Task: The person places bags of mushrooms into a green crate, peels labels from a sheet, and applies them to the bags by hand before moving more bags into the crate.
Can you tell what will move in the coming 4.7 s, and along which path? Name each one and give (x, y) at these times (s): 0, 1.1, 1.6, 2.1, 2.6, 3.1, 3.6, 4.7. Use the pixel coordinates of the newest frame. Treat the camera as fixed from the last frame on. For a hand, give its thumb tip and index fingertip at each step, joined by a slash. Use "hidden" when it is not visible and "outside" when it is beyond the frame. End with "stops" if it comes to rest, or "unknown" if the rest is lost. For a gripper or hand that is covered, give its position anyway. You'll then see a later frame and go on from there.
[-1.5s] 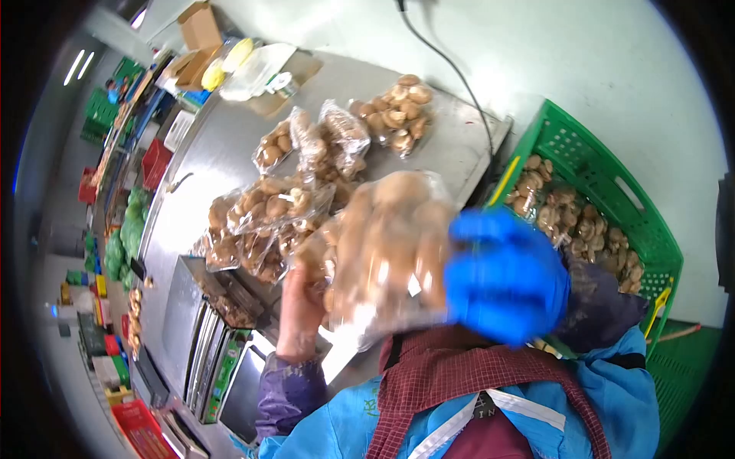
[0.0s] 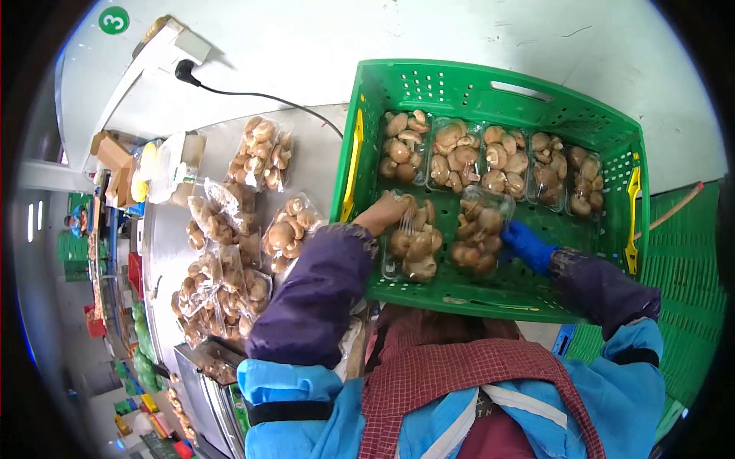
clear bag of mushrooms: (480, 234) (447, 237) stops
clear bag of mushrooms: (413, 239) (400, 227) stops
clear bag of mushrooms: (289, 232) (289, 232) (289, 234) (260, 232) (506, 239) stops
clear bag of mushrooms: hidden (232, 348) (263, 338) (265, 347) (277, 303) (523, 212) (541, 247) (545, 250)
clear bag of mushrooms: hidden (290, 317) (290, 317) (290, 317) (290, 317) (290, 317) (290, 317) (281, 334)
left hand: (407, 199)/(395, 197) (313, 267)/(293, 246) (254, 344)/(263, 339) (244, 352)/(256, 342) (244, 304)/(263, 295) (510, 234)/(495, 204) (248, 327)/(240, 322) (263, 349)/(267, 336)
right hand: (499, 228)/(493, 227) (403, 184)/(400, 182) (282, 236)/(277, 201) (270, 240)/(261, 209) (513, 249)/(507, 241) (557, 211)/(528, 195) (557, 250)/(544, 253) (562, 229)/(552, 237)

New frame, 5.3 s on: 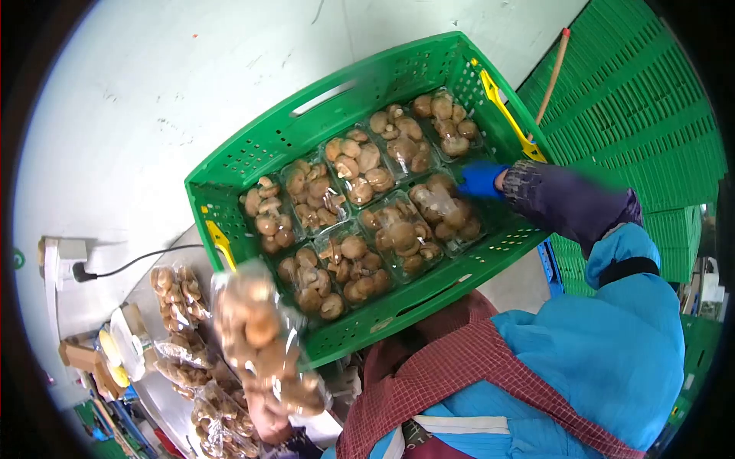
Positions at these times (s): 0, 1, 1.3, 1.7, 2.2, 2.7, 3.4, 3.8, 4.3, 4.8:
clear bag of mushrooms: (266, 342) (481, 181) (470, 178) (486, 188) stops
white sheet of green labels: hidden hidden hidden hidden hidden hidden (174, 201) (310, 278) (348, 306) (338, 336)
left hand: (260, 393)/(260, 373) (472, 234)/(481, 226) (479, 226)/(485, 215) (349, 200)/(351, 183) (259, 257)/(260, 243) (155, 217)/(161, 195) (211, 355)/(121, 324) (274, 347)/(199, 335) (293, 363)/(269, 347) (258, 388)/(258, 384)
right hand: (451, 186)/(456, 180) (494, 189)/(492, 162) (482, 184)/(481, 170) outside unknown

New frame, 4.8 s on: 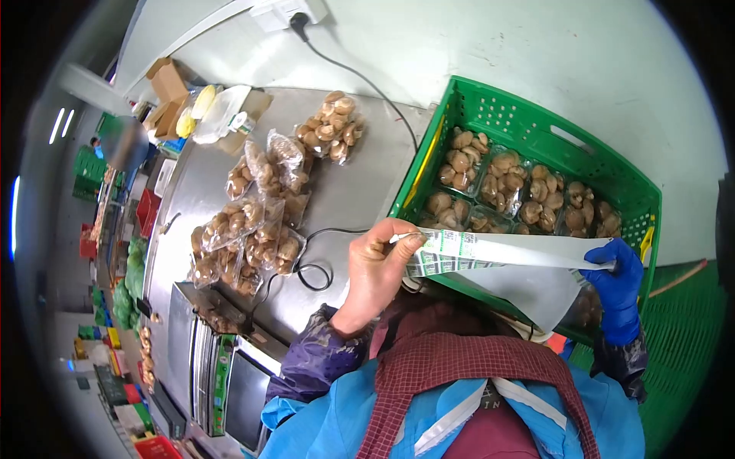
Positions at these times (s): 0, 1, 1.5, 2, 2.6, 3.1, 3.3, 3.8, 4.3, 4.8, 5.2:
white sheet of green labels: (508, 264) (408, 269) (387, 266) (482, 274) (523, 283) (568, 286) (600, 287) (610, 340) (605, 343) (595, 353) (602, 340)
small green QR label: hidden hidden hidden hidden (458, 216) (484, 181) (480, 136) (476, 137) (474, 138) (472, 138) hidden
small green QR label: hidden hidden hidden hidden hidden hidden hidden hidden hidden (506, 160) (531, 165)
left hand: (419, 235)/(416, 233) (323, 298)/(313, 293) (328, 266)/(332, 260) (381, 232)/(382, 217) (453, 221)/(456, 206) (477, 170)/(474, 173) (474, 131)/(471, 133) (466, 135)/(464, 132) (497, 144)/(499, 131) (508, 154)/(509, 146) (559, 180)/(562, 174)
right hand: (582, 272)/(593, 256) (404, 244)/(411, 236) (399, 225)/(404, 217) (473, 213)/(481, 204) (524, 229)/(531, 224) (590, 244)/(591, 239) (633, 264)/(634, 261) (652, 338)/(655, 332) (641, 338)/(646, 330) (629, 353)/(635, 344) (631, 318)/(634, 316)

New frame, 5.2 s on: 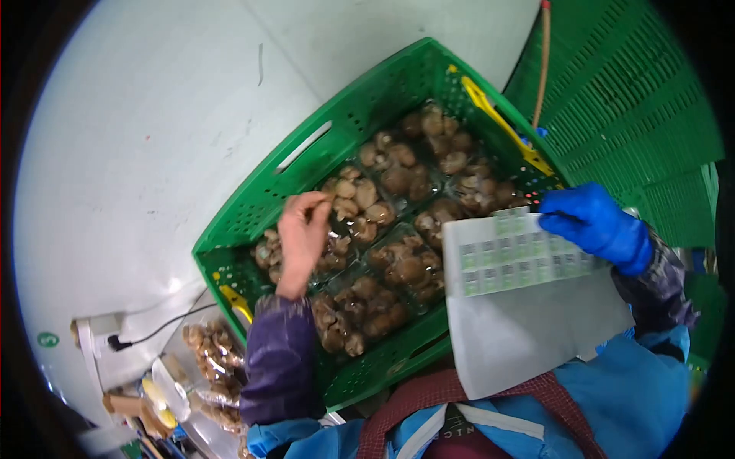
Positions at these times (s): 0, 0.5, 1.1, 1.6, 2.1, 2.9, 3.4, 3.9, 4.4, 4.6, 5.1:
white sheet of green labels: (531, 298) (524, 308) (550, 287) (563, 280) (568, 274) (555, 242) (574, 246) (571, 258) (573, 248) (567, 255) (569, 263)
left hand: (327, 210)/(323, 199) (468, 250)/(466, 244) (333, 179)/(326, 180) (373, 145)/(369, 142) (423, 145)/(425, 129) (483, 216)/(475, 187) (490, 223)/(486, 199) (484, 218)/(480, 197) (487, 210)/(484, 199) (478, 215)/(476, 204) (560, 232)/(566, 193)
right hand: (546, 225)/(546, 215) (508, 243)/(509, 231) (560, 225)/(565, 223) (570, 222)/(574, 219) (575, 213)/(578, 210) (635, 195)/(628, 179) (617, 214)/(620, 185) (623, 221)/(621, 214) (618, 218)/(616, 194) (618, 218)/(616, 207) (608, 226)/(609, 222)

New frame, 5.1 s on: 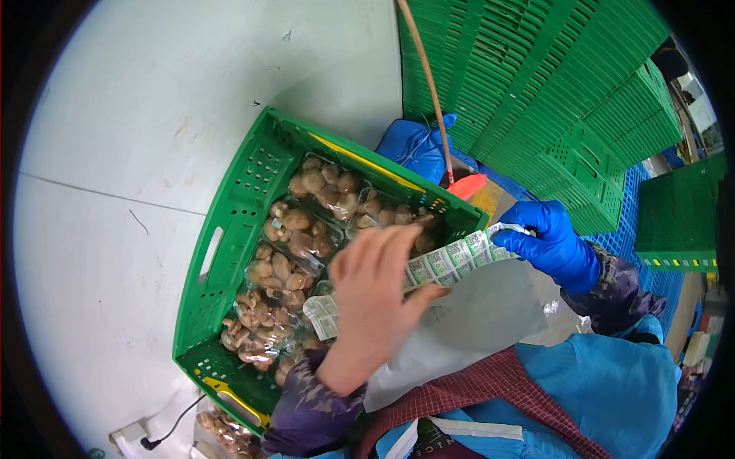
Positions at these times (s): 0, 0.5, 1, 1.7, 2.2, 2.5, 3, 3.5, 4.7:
white sheet of green labels: (448, 306) (446, 311) (434, 322) (404, 342) (400, 321) (501, 327) (517, 337) (463, 304) (435, 333)
small green QR label: hidden hidden hidden hidden hidden (294, 176) hidden hidden (372, 220)
left hand: (423, 280)/(408, 242) (431, 264)/(419, 265) (442, 252)/(440, 229) (448, 284)/(454, 279) (400, 251)/(402, 241) (289, 175)/(289, 174) (299, 176)/(285, 167) (368, 220)/(356, 202) (441, 266)/(436, 257)
right hand: (497, 242)/(499, 236) (488, 247)/(482, 234) (452, 259)/(449, 242) (453, 274)/(447, 260) (469, 261)/(464, 247) (560, 220)/(549, 213) (569, 237)/(564, 235) (551, 237)/(544, 224) (471, 272)/(464, 258)

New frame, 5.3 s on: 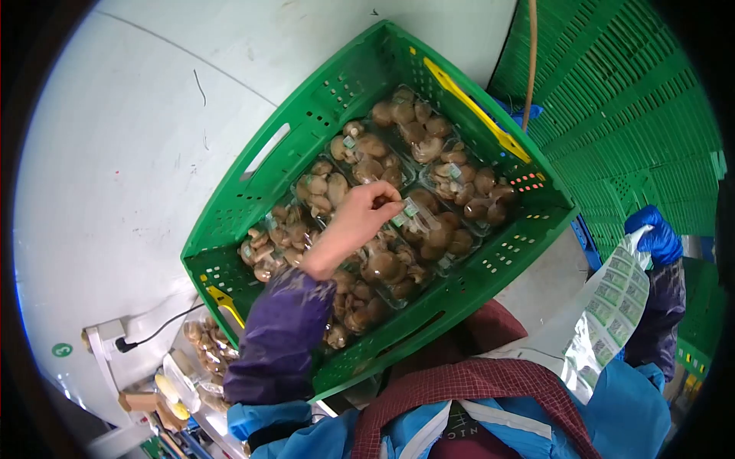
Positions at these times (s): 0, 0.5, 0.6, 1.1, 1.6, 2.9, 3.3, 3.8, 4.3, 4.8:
white sheet of green labels: (586, 325) (555, 313) (552, 313) (531, 310) (469, 318) (477, 333) (472, 333) (465, 329) (285, 346) (156, 395)
small green QR label: hidden (377, 196) (378, 233) (365, 246) (365, 246) (365, 246) (365, 246) hidden hidden hidden
small green QR label: hidden hidden hidden hidden (490, 271) (325, 281) (329, 286) (329, 286) hidden hidden
left hand: (400, 206)/(398, 204) (381, 205)/(372, 196) (373, 222)/(366, 214) (359, 224)/(352, 217) (482, 279)/(482, 262) (325, 281)/(321, 274) (288, 297)/(288, 289) (279, 304)/(276, 297) (269, 423)/(270, 423) outside
right hand: (637, 250)/(631, 233) (623, 254)/(620, 242) (622, 257)/(619, 244) (605, 251)/(601, 236) (543, 259)/(533, 242) (546, 264)/(543, 245) (537, 265)/(539, 249) (531, 255)/(530, 241) (219, 277)/(216, 249) (126, 373)/(126, 365)

